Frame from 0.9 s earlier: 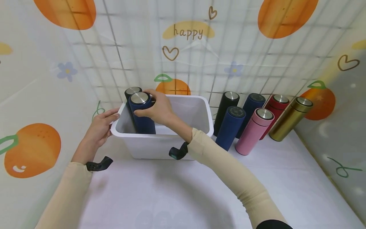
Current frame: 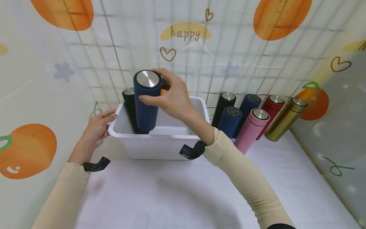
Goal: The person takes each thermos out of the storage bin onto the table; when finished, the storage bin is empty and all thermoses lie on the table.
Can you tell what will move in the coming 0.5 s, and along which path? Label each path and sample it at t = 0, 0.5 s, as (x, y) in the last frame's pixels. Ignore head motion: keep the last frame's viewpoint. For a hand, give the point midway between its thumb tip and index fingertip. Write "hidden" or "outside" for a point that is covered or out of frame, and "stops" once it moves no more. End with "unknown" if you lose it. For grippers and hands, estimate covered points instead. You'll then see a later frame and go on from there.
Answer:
navy blue thermos with silver cap: (147, 103) (155, 99)
right hand: (142, 85) (151, 82)

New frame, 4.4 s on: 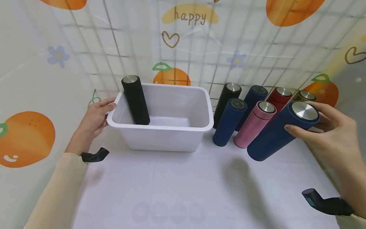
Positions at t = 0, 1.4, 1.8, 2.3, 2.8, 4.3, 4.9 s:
right hand: (292, 115) (296, 116) (292, 114) (285, 109) (284, 113) (301, 111) (287, 113)

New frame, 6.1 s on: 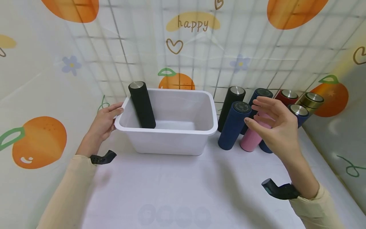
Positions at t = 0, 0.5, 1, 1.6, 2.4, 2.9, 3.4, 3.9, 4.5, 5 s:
right hand: (249, 110) (232, 108) (217, 107) (200, 105) (185, 101) (174, 96) (169, 91) (161, 84) (153, 80) (146, 80)

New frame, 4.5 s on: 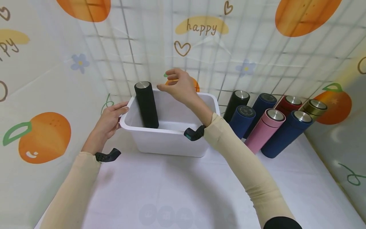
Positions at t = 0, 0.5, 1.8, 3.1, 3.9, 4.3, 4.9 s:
black thermos with silver cap: (147, 105) (147, 105) (147, 105) (147, 107) (147, 102) (151, 95) (156, 83)
right hand: (161, 81) (154, 81) (144, 83) (142, 91) (143, 82) (146, 75) (150, 62)

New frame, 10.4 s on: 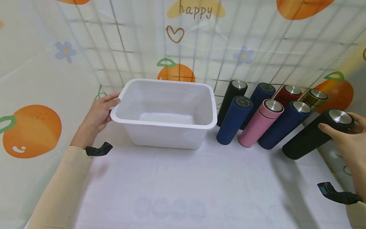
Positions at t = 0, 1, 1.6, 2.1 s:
black thermos with silver cap: (316, 135) (311, 128) stops
right hand: (329, 119) (327, 112) (324, 114) (321, 117)

